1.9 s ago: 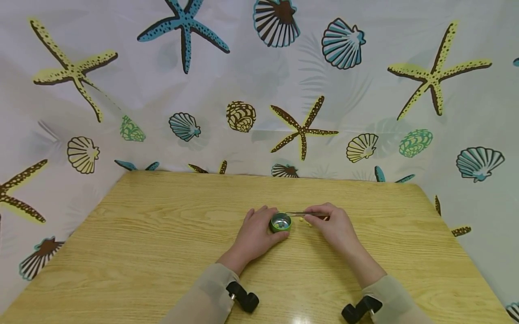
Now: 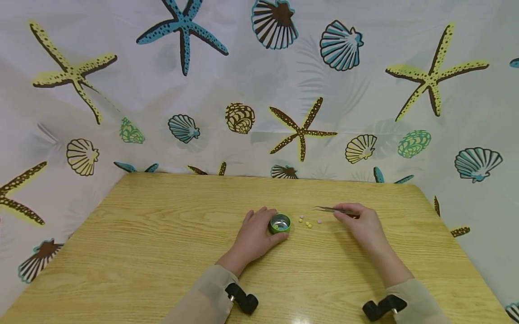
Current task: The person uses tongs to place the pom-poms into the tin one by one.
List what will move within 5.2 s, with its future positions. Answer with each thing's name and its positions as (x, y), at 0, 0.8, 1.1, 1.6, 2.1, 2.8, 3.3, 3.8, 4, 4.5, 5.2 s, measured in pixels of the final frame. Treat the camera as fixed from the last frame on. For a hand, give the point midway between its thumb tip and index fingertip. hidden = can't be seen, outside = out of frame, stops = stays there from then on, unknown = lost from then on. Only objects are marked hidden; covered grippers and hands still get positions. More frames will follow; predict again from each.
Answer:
metal tweezers: (336, 210) (343, 216) (343, 217) (342, 217) (341, 218) (341, 216) (338, 212) (327, 208) (321, 208) (312, 209) (309, 213)
pink pom-pom: (319, 221) (319, 221) (319, 221) (319, 221) (319, 221) (319, 219) (315, 212) (304, 209) (299, 209) (289, 211) (285, 218)
right hand: (313, 205) (319, 209) (320, 210) (319, 212) (320, 213) (320, 210) (316, 205) (306, 203) (301, 203) (293, 204) (289, 209)

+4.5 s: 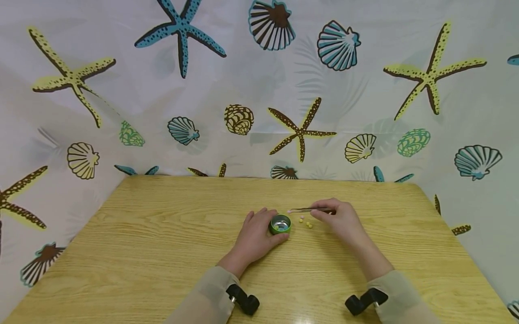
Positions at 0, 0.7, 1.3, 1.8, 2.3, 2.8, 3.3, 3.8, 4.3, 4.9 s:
metal tweezers: (312, 209) (309, 213) (309, 213) (315, 211) (321, 209) (324, 211) stops
right hand: (292, 205) (288, 209) (289, 209) (294, 206) (300, 205) (302, 206) stops

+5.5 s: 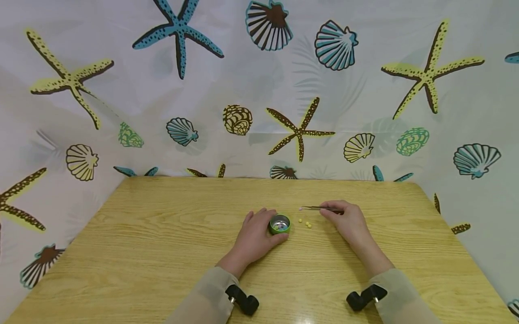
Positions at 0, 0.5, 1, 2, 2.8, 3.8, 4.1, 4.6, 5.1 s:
metal tweezers: (322, 208) (315, 208) (308, 211) (306, 213) (318, 208) (323, 215) stops
pink pom-pom: (300, 209) (292, 210) (284, 214) hidden hidden hidden hidden hidden hidden
right hand: (301, 203) (294, 203) (288, 206) (286, 208) (296, 203) (302, 210) stops

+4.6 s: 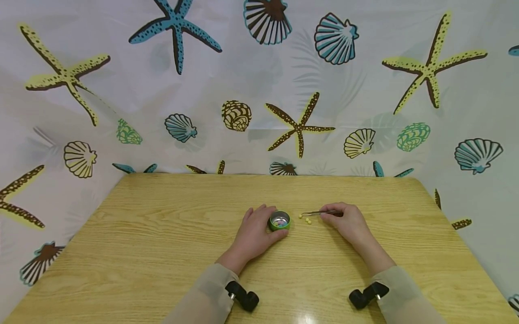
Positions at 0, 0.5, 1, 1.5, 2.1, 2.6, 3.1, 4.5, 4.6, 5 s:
metal tweezers: (322, 212) (323, 212) (321, 207) (312, 206) (307, 211) (307, 211) (311, 208) (334, 216) stops
yellow pom-pom: (300, 216) (300, 215) (297, 209) (288, 209) (282, 215) hidden hidden hidden hidden hidden
right hand: (301, 208) (301, 207) (300, 202) (292, 202) (287, 206) (287, 207) (292, 203) (311, 211) stops

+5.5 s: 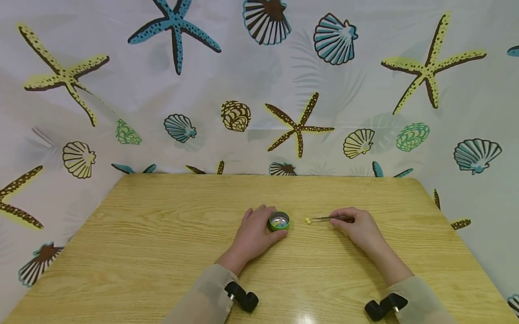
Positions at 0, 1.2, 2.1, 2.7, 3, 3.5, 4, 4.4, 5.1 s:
metal tweezers: (332, 218) (332, 213) (312, 207) (304, 209) (305, 209) (313, 207) (323, 209) (328, 210) (330, 214)
yellow pom-pom: (309, 221) (309, 215) (288, 211) (280, 214) hidden hidden hidden hidden hidden
right hand: (310, 212) (310, 207) (293, 203) (286, 204) (286, 204) (293, 203) (301, 204) (305, 205) (308, 209)

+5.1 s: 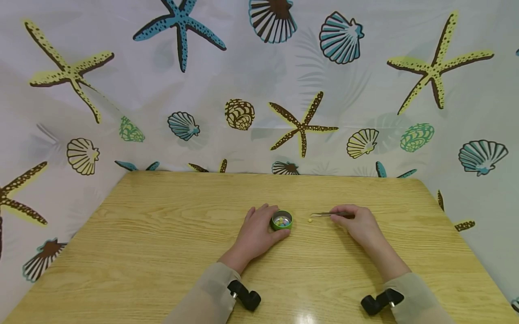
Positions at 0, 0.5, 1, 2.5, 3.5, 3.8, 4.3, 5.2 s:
metal tweezers: (333, 213) (333, 215) (334, 216) (319, 206) (311, 210) (311, 210) (314, 208) (329, 205)
yellow pom-pom: (310, 220) (310, 220) (311, 219) (295, 208) (287, 214) hidden hidden hidden
right hand: (311, 209) (311, 210) (312, 210) (298, 201) (291, 205) (291, 206) (294, 203) (307, 201)

